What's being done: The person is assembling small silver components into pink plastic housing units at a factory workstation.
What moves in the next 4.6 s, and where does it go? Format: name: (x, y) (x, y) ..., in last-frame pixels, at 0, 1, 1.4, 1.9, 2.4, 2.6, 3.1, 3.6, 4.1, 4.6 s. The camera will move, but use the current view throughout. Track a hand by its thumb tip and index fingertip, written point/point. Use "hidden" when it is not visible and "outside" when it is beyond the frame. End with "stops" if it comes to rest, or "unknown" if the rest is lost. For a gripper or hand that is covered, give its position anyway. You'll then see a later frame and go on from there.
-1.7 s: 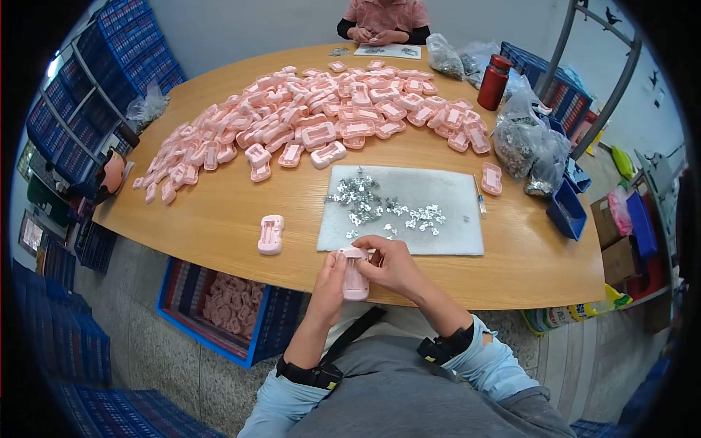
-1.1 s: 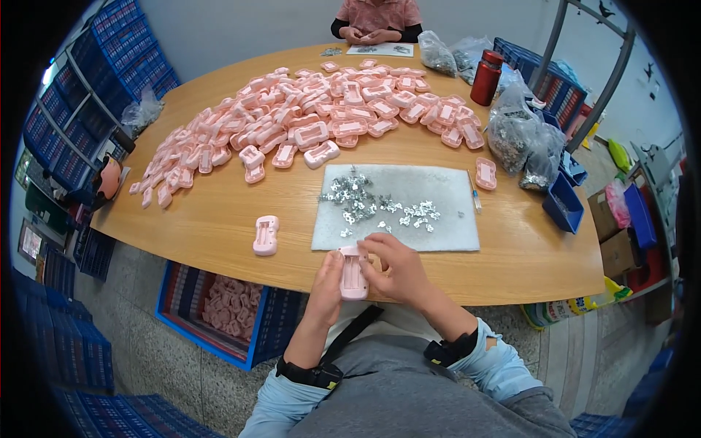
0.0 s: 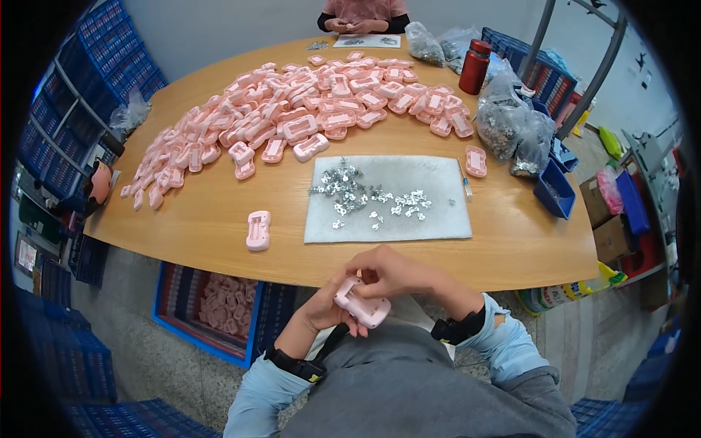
pink plastic housing: (363, 303) (350, 258) (354, 263) (358, 265) (357, 263) (355, 270) (341, 278) (327, 265) (334, 259) (336, 264)
small silver metal contact: hidden hidden hidden hidden hidden hidden hidden (344, 207) (326, 239) hidden
left hand: (335, 267)/(376, 290) (340, 251)/(349, 234) (350, 259)/(353, 239) (355, 261)/(355, 240) (353, 260)/(352, 238) (346, 258)/(352, 247) (336, 254)/(348, 257) (316, 243)/(329, 244) (308, 239)/(334, 234) (317, 248)/(337, 242)
right hand: (360, 291)/(347, 276) (355, 243)/(357, 241) (360, 248)/(362, 243) (368, 255)/(368, 247) (365, 252)/(363, 239) (361, 261)/(358, 246) (345, 264)/(342, 248) (348, 213)/(351, 212) (334, 242)/(334, 239) (341, 260)/(336, 249)

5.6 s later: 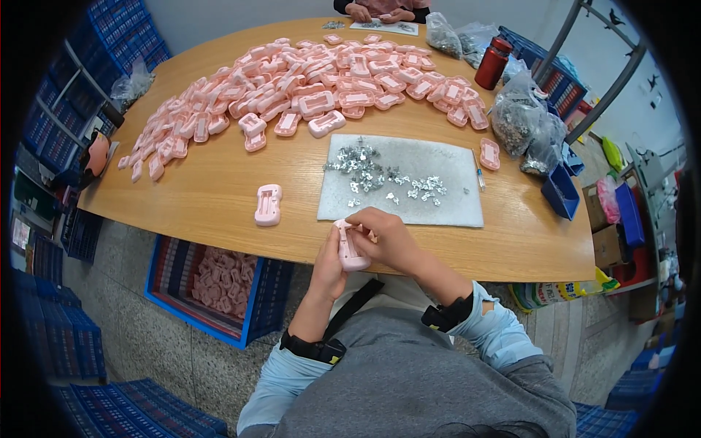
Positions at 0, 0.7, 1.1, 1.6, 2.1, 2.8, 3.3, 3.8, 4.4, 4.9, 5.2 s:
pink plastic housing: (352, 245) (353, 247) (355, 248) (354, 247) (353, 247) (357, 247) (345, 263) (208, 289) hidden hidden hidden
left hand: (332, 227)/(354, 223) (333, 228)/(355, 226) (337, 229)/(356, 226) (335, 231)/(359, 228) (333, 230)/(352, 224) (338, 231)/(358, 231) (334, 240)/(347, 241) (193, 280)/(197, 277) (300, 194)/(284, 170) (327, 169)/(325, 161) (360, 166)/(347, 143)
right hand: (356, 235)/(350, 225) (358, 234)/(360, 227) (355, 237)/(356, 231) (360, 231)/(357, 215) (360, 241)/(355, 229) (358, 235)/(357, 222) (345, 252)/(346, 237) (376, 256)/(378, 245) (377, 256)/(377, 250) stops

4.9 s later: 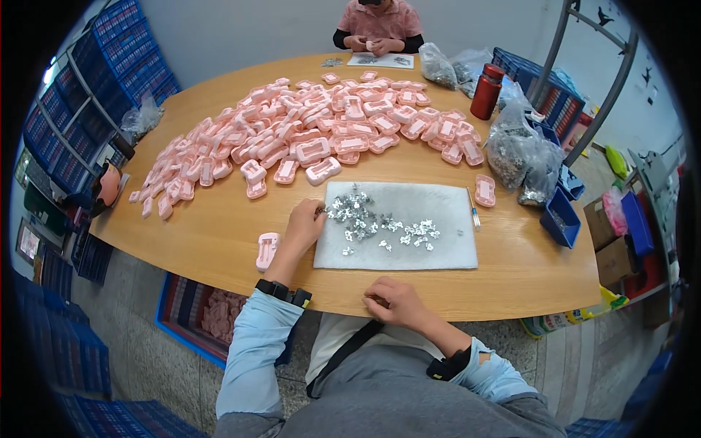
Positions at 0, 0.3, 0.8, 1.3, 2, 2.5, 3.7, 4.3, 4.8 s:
pink plastic housing: (267, 252) (267, 252) (267, 252) (264, 252) (256, 248) (271, 245) (295, 248) stops
pink plastic housing: (253, 171) (253, 171) (253, 171) (253, 171) (253, 171) (253, 171) (242, 175) (237, 204) (247, 238)
pink plastic housing: (256, 188) (256, 188) (256, 188) (256, 188) (256, 188) (256, 188) (251, 197) (274, 215) (274, 215)
left hand: (325, 215)/(323, 207) (355, 213)/(342, 190) (371, 240)/(356, 203) (280, 259)/(246, 238) (243, 246)/(256, 239) (268, 246)/(261, 240) (252, 180)/(239, 178) (223, 208)/(244, 205) (258, 241)/(243, 228)

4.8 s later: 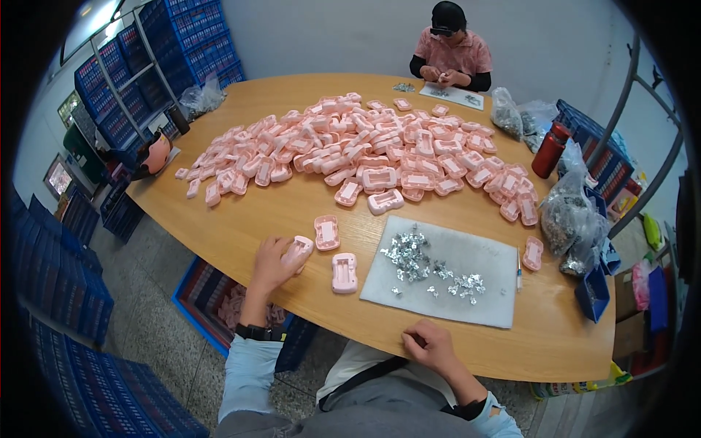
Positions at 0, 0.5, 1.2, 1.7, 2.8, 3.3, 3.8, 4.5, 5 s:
pink plastic housing: (344, 273) (344, 273) (316, 250) (355, 278) (352, 281) (351, 282) (351, 282) (358, 281) (373, 278)
pink plastic housing: (326, 232) (328, 224) (323, 250) stops
small silver metal contact: hidden hidden hidden hidden (413, 260) (409, 271) (410, 279) stops
left hand: (306, 255)/(292, 239) (331, 231)/(322, 212) (324, 254)/(320, 242) (349, 266)/(361, 266) (351, 273)/(358, 267) (352, 273)/(358, 269) (352, 274)/(358, 269) (365, 276)/(361, 267) (387, 289)/(381, 268)
right hand: (407, 337)/(409, 334) (406, 336)/(408, 332) (405, 336)/(408, 333) (405, 333)/(407, 331) (419, 264)/(416, 261) (414, 279)/(413, 271) (417, 291)/(414, 282) (416, 287)/(417, 279) (417, 284)/(417, 279)

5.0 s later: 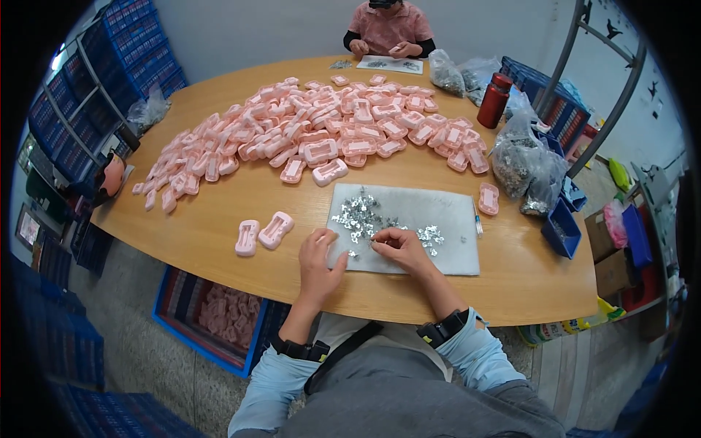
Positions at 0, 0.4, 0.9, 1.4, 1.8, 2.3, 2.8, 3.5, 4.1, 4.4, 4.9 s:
pink plastic housing: (323, 243) (316, 248) (316, 248) (316, 248) (316, 248) (316, 248) (317, 248) (339, 262) (339, 268) stops
small silver metal contact: (371, 241) (367, 246) (365, 250) (365, 252) (364, 255) (364, 255) (366, 253) (357, 255) (343, 250) hidden hidden
left hand: (345, 255)/(334, 235) (366, 257)/(363, 243) (365, 262)/(360, 248) (365, 262)/(360, 249) (365, 261)/(359, 248) (349, 249)/(345, 233) (326, 258)/(303, 233) (326, 248)/(345, 249) (325, 253)/(345, 253) stops
right hand: (374, 245)/(373, 241) (372, 250)/(371, 245) (372, 252)/(369, 248) (372, 255)/(372, 251) (370, 260)/(370, 256) (371, 257)/(372, 255) (372, 255)/(372, 253) (363, 255)/(363, 254) (349, 252)/(348, 251) stops

